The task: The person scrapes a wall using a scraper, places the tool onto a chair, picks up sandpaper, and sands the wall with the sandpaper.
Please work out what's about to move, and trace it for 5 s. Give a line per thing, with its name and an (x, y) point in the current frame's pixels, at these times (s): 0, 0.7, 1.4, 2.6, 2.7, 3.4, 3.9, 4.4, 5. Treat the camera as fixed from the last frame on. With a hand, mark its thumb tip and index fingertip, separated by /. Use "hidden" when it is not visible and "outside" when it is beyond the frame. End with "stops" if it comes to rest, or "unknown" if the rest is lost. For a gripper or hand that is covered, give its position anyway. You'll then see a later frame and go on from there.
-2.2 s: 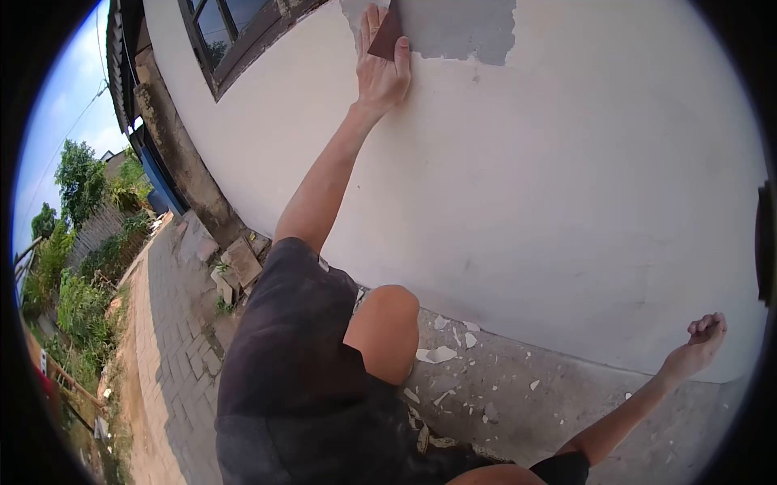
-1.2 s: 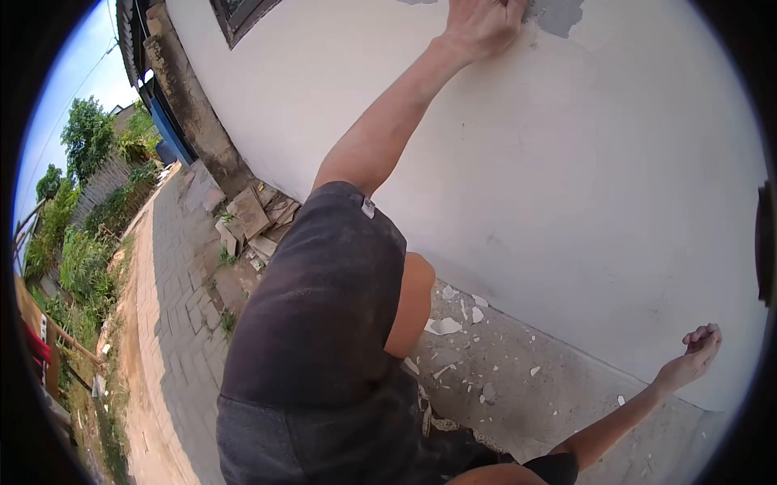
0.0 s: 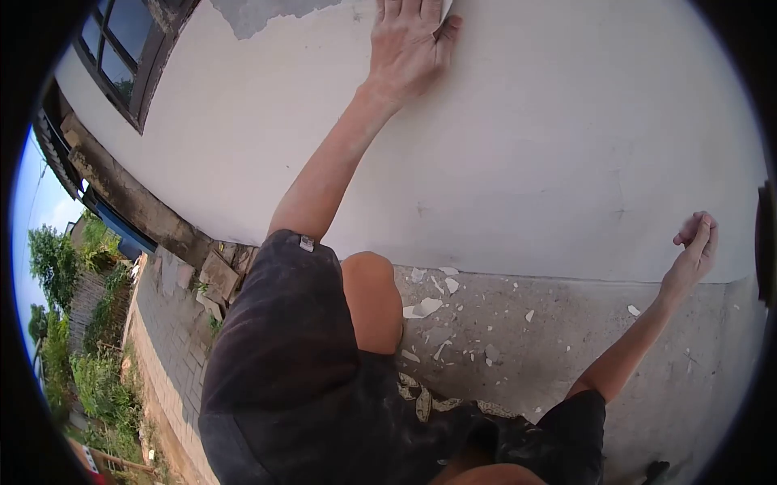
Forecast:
reddish-brown sandpaper sheet: (425, 10) (363, 70) (400, 161) (412, 178) (409, 179) (392, 174) (464, 90) (344, 157) (383, 106)
left hand: (430, 18)/outside (420, 101)/(380, 59) (428, 173)/(409, 135) (419, 197)/(426, 163) (411, 208)/(423, 180) (301, 146)/(297, 143) (200, 166)/(205, 157) (201, 169)/(207, 156) (199, 175)/(203, 163)
right hand: (706, 218)/(692, 214) (682, 207)/(668, 209) (629, 191)/(618, 200) (620, 166)/(605, 163) (580, 154)/(567, 150) (398, 174)/(413, 160) (437, 93)/(489, 60) (348, 157)/(338, 130) (369, 129)/(367, 102)

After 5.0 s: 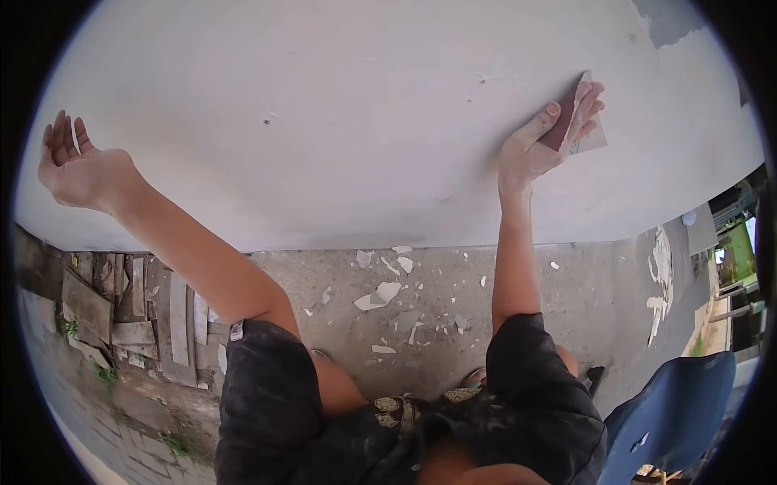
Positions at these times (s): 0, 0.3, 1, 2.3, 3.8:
reddish-brown sandpaper sheet: (575, 118) (582, 120) (453, 114) (618, 124) (560, 55)
left hand: (51, 158)/(61, 123) (47, 167)/(55, 136) (51, 156)/(62, 122) (47, 181)/(51, 148) (40, 177)/(47, 138)
right hand: (499, 110)/(517, 78) (461, 111)/(463, 75) (551, 118)/(569, 94) (575, 114)/(582, 97) (504, 102)/(512, 66)

